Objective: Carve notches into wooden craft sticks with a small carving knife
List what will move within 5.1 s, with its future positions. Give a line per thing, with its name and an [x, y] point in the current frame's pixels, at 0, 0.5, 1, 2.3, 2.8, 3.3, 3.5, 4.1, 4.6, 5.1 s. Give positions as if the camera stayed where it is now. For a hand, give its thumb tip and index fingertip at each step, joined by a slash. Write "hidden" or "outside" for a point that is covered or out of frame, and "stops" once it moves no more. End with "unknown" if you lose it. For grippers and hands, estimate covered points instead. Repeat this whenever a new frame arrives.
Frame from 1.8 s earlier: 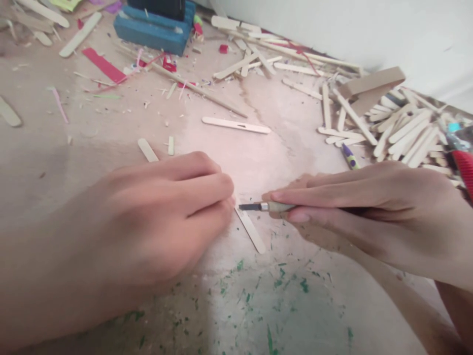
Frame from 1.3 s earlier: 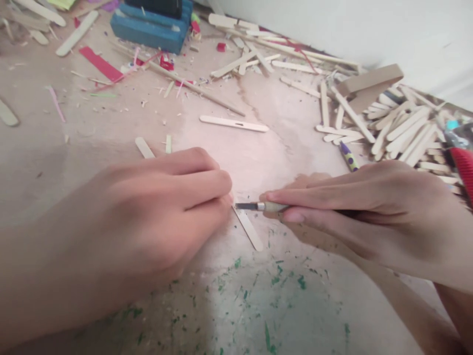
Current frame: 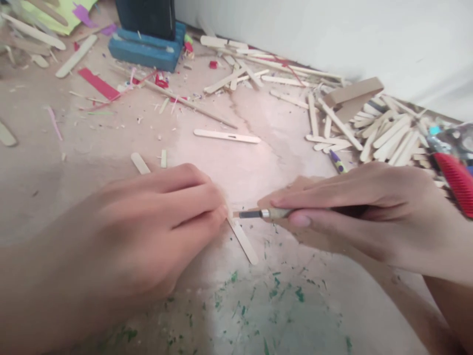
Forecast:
small carving knife with wooden handle: [285, 212] [286, 216] [286, 217] hidden [283, 223] [284, 224] [284, 223] [282, 224] [282, 225] [282, 213]
wooden craft stick: [236, 228] [239, 227] [238, 231] [235, 234] [236, 233] [235, 234] [235, 234] [230, 245] [232, 246] [234, 253]
left hand: [186, 226]/[199, 250] [203, 209]/[215, 237] [230, 259]/[246, 230] [248, 241]/[247, 204] [247, 238]/[244, 202] [247, 243]/[247, 203] [247, 243]/[246, 204] [223, 217]/[219, 229] [212, 213]/[220, 227] [208, 242]/[215, 256]
right hand: [280, 230]/[263, 213] [278, 232]/[255, 224] [281, 232]/[254, 217] unknown

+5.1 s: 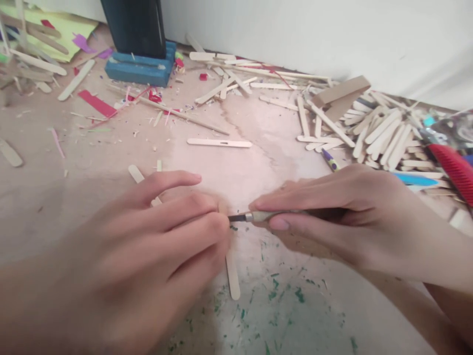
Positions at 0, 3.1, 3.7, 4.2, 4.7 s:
small carving knife with wooden handle: [275, 214] [327, 179] [325, 184] [327, 188] [322, 192]
wooden craft stick: [231, 256] [235, 216] stops
left hand: [204, 246]/[212, 260] [186, 208]/[219, 225] [191, 214]/[213, 233] [198, 203]/[212, 226] [194, 205]/[210, 229]
right hand: [263, 229]/[247, 222] [310, 163]/[296, 180] [301, 161]/[301, 189] [306, 133]/[312, 207] [291, 148]/[300, 205]

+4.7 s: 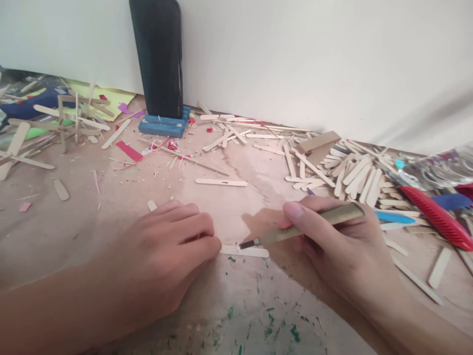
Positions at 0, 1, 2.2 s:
small carving knife with wooden handle: [297, 230] [296, 212] [242, 234]
wooden craft stick: [234, 250] [242, 270] [209, 284]
left hand: [197, 237]/[209, 260] [210, 226]/[224, 248] [225, 239]/[241, 240]
right hand: [270, 196]/[285, 239] [293, 212]/[286, 211] [225, 214]/[245, 263]

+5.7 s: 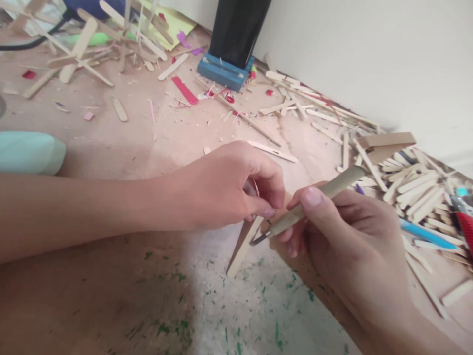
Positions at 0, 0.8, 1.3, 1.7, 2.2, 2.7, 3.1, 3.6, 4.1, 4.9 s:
small carving knife with wooden handle: [305, 208] [301, 210] [301, 209] [305, 206] [313, 206] [300, 200] [299, 197] [297, 198] [290, 195] [285, 201]
wooden craft stick: hidden [246, 242] [248, 241] [248, 245] [245, 236] [244, 233] [245, 233] [245, 231] [243, 234] [242, 238]
wooden craft stick with a slot: [208, 151] [208, 151] [208, 151] [208, 151] [189, 146] [188, 156] stops
right hand: [294, 186]/[281, 226] [291, 186]/[280, 226] [292, 185]/[280, 228] [297, 183]/[285, 226] [304, 179]/[288, 228] [292, 171]/[280, 220] [290, 171]/[281, 217] [285, 174]/[274, 214] [276, 173]/[272, 216] [268, 178]/[271, 228]

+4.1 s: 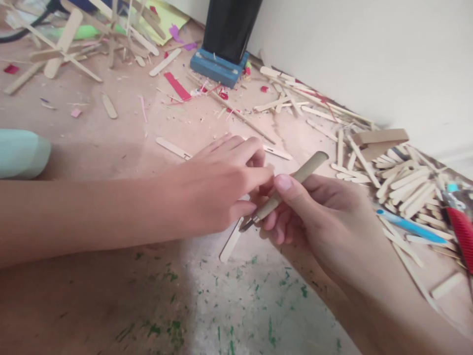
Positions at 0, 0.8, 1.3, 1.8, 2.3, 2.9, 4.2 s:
small carving knife with wooden handle: [282, 192] [277, 198] [272, 202] [267, 207] [267, 212] [312, 219] [287, 213]
wooden craft stick: [237, 232] [236, 236] [233, 238] [234, 235] [231, 235] hidden [232, 240]
left hand: [250, 196]/[246, 203] [245, 198]/[262, 194] [242, 197]/[266, 189] [246, 192]/[263, 186] [244, 196]/[262, 187] unknown
right hand: [266, 170]/[265, 214] [258, 175]/[265, 225] unknown

